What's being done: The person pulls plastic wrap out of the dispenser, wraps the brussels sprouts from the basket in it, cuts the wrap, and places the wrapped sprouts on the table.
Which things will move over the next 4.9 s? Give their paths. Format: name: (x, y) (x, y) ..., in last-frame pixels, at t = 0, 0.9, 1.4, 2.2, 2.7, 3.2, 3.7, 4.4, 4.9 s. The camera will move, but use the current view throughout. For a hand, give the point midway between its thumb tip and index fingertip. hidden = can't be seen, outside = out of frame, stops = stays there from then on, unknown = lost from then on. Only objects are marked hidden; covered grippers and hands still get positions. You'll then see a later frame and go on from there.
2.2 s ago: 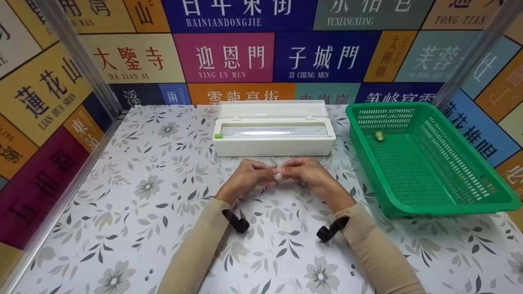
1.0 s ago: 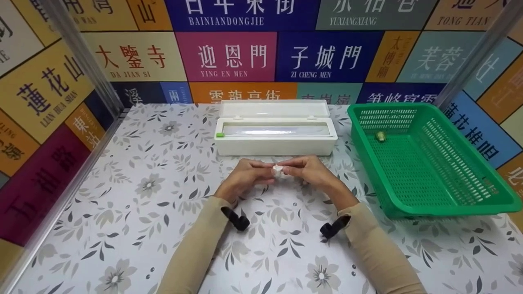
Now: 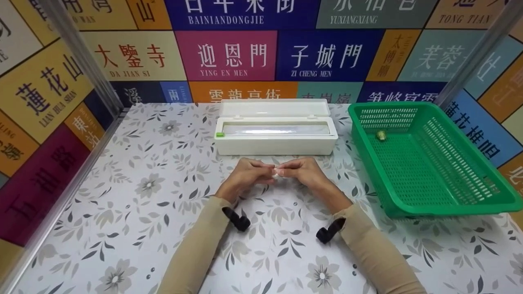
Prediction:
plastic-wrapped brussels sprout: (276, 171) (276, 173) (276, 174) (270, 167) (254, 168) (235, 165) (227, 167) (209, 166) (201, 165)
left hand: (279, 166) (278, 167) (279, 167) (268, 160) (257, 162) (237, 158) (230, 160) (212, 160) (205, 161)
right hand: (282, 165) (283, 167) (283, 164) (279, 162) (261, 165) (256, 160) (238, 163) (216, 161) (212, 162)

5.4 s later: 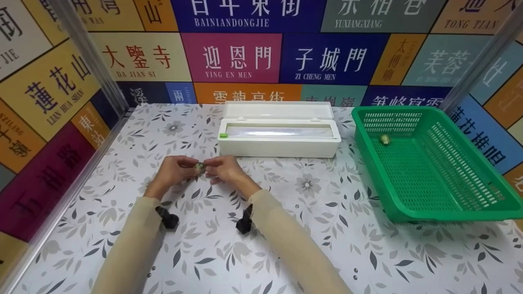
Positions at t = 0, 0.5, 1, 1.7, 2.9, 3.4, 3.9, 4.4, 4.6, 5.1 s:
left hand: (203, 163) (203, 164) (203, 164) (203, 166) (202, 162) (209, 155) (222, 143) (233, 128) (236, 124) (240, 128)
right hand: (211, 162) (208, 162) (210, 162) (213, 166) (218, 163) (237, 156) (263, 146) (304, 125) (317, 123) (330, 124)

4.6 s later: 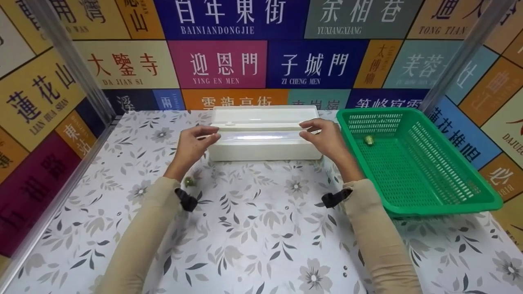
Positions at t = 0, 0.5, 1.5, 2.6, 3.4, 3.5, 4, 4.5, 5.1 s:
clear plastic wrap sheet: (266, 136) (266, 136) (266, 136) (267, 132) (266, 130) (266, 131) (266, 129) (267, 122) (267, 112)
left hand: (224, 129) (229, 133) (226, 135) (227, 118) (228, 120) (228, 119) (227, 115) (224, 101) (221, 85)
right hand: (304, 126) (316, 127) (316, 127) (318, 118) (314, 121) (315, 121) (316, 117) (319, 106) (325, 88)

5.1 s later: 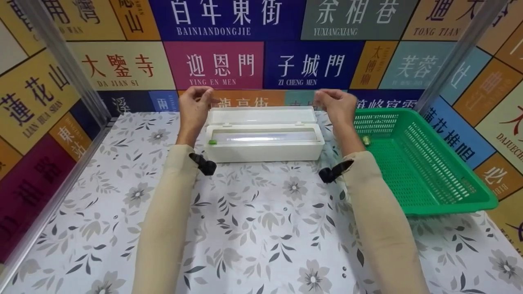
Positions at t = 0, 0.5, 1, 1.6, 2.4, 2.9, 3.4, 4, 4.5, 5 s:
clear plastic wrap sheet: (264, 114) (264, 105) (264, 97) (266, 103) (268, 127) (270, 150) (265, 171) (264, 178) stops
left hand: (218, 86) (213, 70) (208, 55) (209, 71) (219, 123) (229, 169) (219, 200) (218, 207) stops
right hand: (322, 89) (327, 71) (331, 55) (339, 68) (345, 102) (333, 139) (325, 189) (320, 203) (320, 205) (321, 200)

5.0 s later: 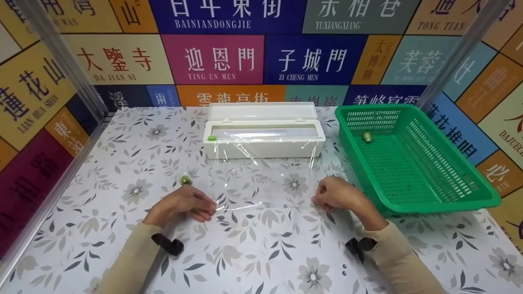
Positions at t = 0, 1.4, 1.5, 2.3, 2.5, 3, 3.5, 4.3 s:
bare brussels sprout: (367, 136) (367, 136) (367, 136) (367, 136) (367, 136) (371, 138) (373, 132) (383, 94)
right hand: (321, 197) (371, 102) (374, 100) (382, 110) (378, 118) (376, 132) (377, 127) (386, 89)

